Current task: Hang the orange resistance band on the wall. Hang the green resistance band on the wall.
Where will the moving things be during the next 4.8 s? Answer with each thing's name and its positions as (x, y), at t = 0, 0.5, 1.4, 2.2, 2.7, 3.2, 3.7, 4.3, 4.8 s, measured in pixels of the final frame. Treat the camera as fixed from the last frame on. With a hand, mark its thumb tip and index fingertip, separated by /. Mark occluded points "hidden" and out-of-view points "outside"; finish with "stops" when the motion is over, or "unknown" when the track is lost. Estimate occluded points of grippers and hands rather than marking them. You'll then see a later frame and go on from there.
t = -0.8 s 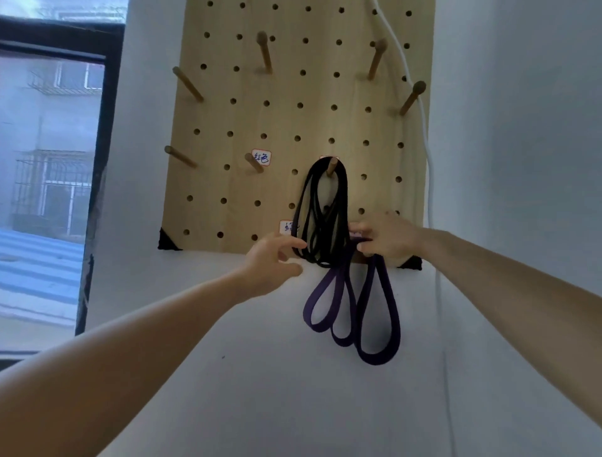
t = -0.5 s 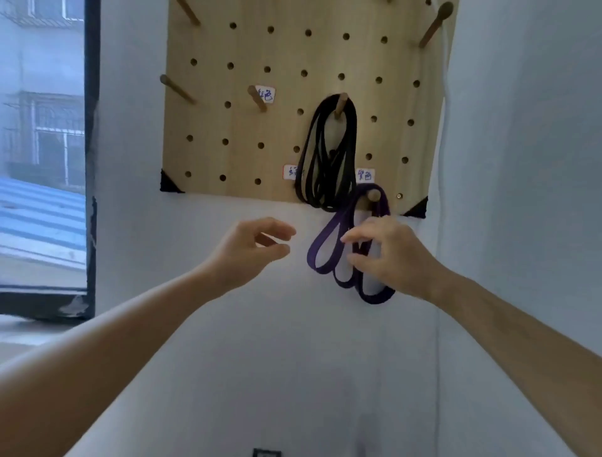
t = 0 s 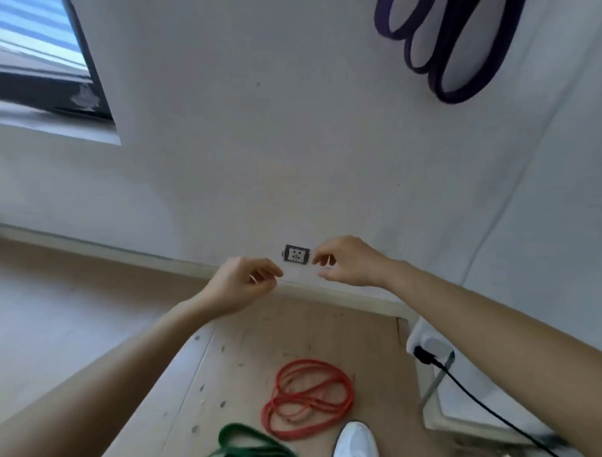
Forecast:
orange resistance band: (308, 399) (308, 399) (275, 374) (246, 284) (227, 92) outside outside outside outside
left hand: (271, 283)/(280, 280) (274, 397)/(277, 387) (272, 371)/(265, 336) (241, 255)/(238, 256) (208, 46)/(216, 61) outside outside outside outside
right hand: (319, 271)/(315, 266) (321, 369)/(324, 356) (285, 356)/(282, 349) (276, 287)/(275, 283) (279, 16)/(269, 14) outside outside outside outside

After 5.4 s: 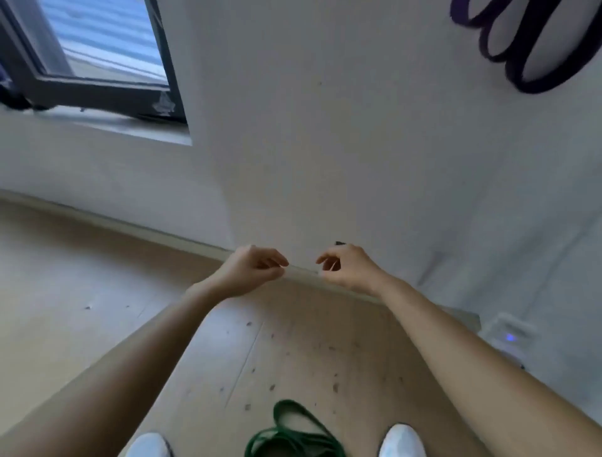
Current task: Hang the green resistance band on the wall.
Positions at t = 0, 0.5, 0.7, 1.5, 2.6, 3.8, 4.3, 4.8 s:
green resistance band: (294, 435) (294, 435) (296, 451) (277, 456) (296, 357) outside outside outside
left hand: (282, 273)/(287, 268) (282, 429)/(280, 410) (272, 448)/(273, 432) (275, 413)/(270, 392) (322, 301)/(319, 291) outside outside outside
right hand: (321, 277)/(319, 268) (322, 427)/(327, 410) (330, 455)/(341, 439) (307, 429)/(310, 410) (318, 336)/(317, 323) outside outside outside

